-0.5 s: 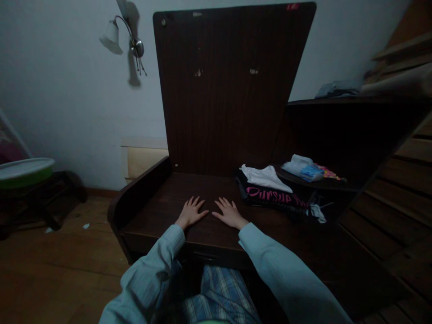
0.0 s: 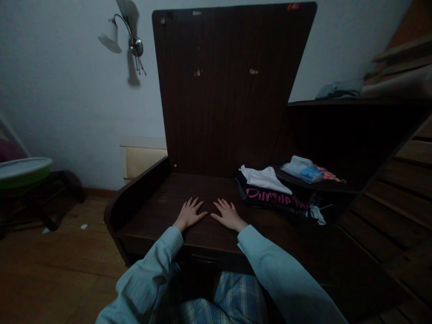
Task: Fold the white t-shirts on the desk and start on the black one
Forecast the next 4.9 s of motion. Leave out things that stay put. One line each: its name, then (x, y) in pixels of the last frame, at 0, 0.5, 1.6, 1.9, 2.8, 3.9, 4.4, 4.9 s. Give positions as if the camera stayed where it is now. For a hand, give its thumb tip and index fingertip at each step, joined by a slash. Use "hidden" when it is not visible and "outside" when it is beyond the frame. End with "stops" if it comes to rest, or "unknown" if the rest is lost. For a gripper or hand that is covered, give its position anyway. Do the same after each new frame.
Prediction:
white t-shirt: (264, 179) (264, 179) (264, 179) (264, 179) (264, 180) (192, 199) (210, 209) (208, 210)

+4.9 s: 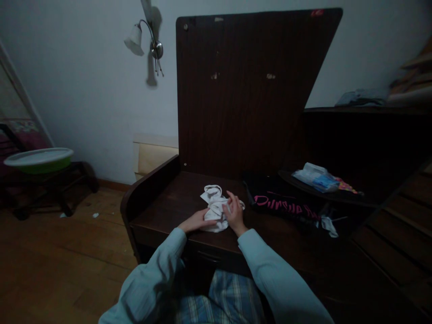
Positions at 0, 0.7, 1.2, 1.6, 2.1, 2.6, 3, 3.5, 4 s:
white t-shirt: (217, 209) (224, 206) (227, 202) (233, 195) (238, 220) (235, 202) (225, 247) (194, 167) (190, 176)
left hand: (217, 223)/(218, 216) (198, 208)/(198, 205) (200, 199)/(200, 200) (205, 156)/(202, 151) (209, 153)/(211, 159) (217, 241)/(226, 220) (179, 300)/(190, 299) (172, 173)/(169, 158) (194, 201)/(195, 195)
right hand: (224, 205)/(225, 195) (251, 197)/(247, 200) (255, 211)/(249, 203) (281, 147)/(277, 143) (255, 164)/(249, 158) unknown

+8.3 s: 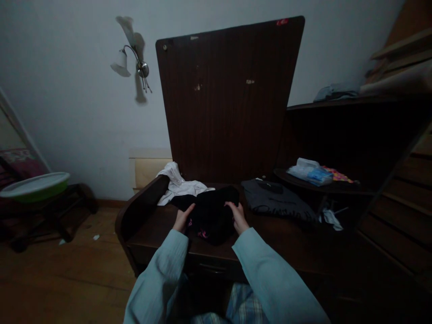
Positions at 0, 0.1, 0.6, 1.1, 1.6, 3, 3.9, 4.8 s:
black shirt with pink lettering: (211, 215) (211, 210) (212, 211) (197, 218) (204, 219) (213, 225) (212, 228) (200, 249)
left hand: (194, 204)/(192, 202) (185, 202)/(188, 201) (182, 205)/(185, 207) (146, 210)/(132, 201) (181, 220)/(181, 215) (160, 204)/(161, 196) (152, 219)/(150, 219) (133, 256)/(149, 237)
right hand: (226, 204)/(229, 201) (236, 199)/(234, 199) (241, 199)/(238, 200) (235, 202)/(234, 202) (235, 202)/(234, 202) (271, 207)/(271, 198) (260, 180)/(260, 184) (251, 227)/(249, 223)

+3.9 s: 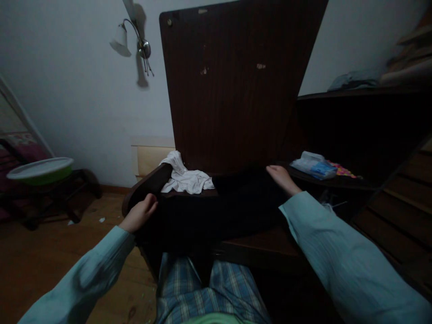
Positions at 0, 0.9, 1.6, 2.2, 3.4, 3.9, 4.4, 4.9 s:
black shirt with pink lettering: (215, 214) (203, 232) (186, 152) (193, 164) stops
dark gray sweatshirt: (278, 191) (278, 191) (278, 191) (277, 190) (229, 211) (229, 212) (230, 208) (233, 203)
left hand: (157, 204)/(155, 204) (140, 236)/(155, 220) (150, 160)/(147, 148) (196, 200)/(197, 195) (205, 206)/(203, 190) (209, 206)/(212, 206) (199, 197)/(198, 197) (200, 197)/(200, 197)
right hand: (264, 171)/(263, 175) (252, 215)/(251, 211) (227, 162)/(229, 150) (269, 188)/(269, 186) unknown

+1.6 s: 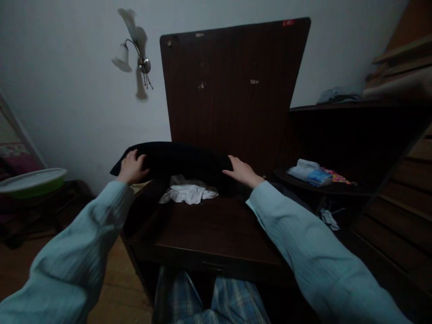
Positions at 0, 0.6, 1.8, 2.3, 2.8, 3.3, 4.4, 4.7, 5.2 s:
black shirt with pink lettering: (186, 161) (192, 174) stops
dark gray sweatshirt: (287, 193) (276, 197) (231, 221) (231, 222) (232, 218) (236, 212) (231, 207) stops
left hand: (149, 170)/(146, 158) (195, 210)/(197, 204) (205, 216)/(203, 199) (209, 216)/(212, 216) (199, 207)/(198, 207) (199, 207)/(199, 207) (176, 202)/(181, 202) (202, 209)/(203, 204) (209, 207)/(206, 211)
right hand: (226, 171)/(228, 158) (268, 195)/(269, 193) unknown

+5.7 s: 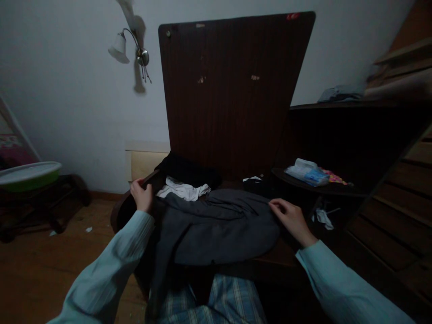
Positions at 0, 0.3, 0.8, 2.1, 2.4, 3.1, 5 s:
dark gray sweatshirt: (213, 228) (214, 229) (212, 230) (218, 217) (217, 223) (215, 253) (199, 172)
left hand: (155, 184)/(154, 181) (179, 219)/(177, 222) (173, 232)/(172, 228) (171, 194)/(170, 188) (165, 228)/(166, 211) (153, 220)/(167, 209) unknown
right hand: (270, 204)/(268, 205) (249, 213)/(245, 215) (256, 221)/(251, 220) (261, 196)/(258, 189) (267, 236)/(262, 217) (257, 226)/(248, 217) unknown

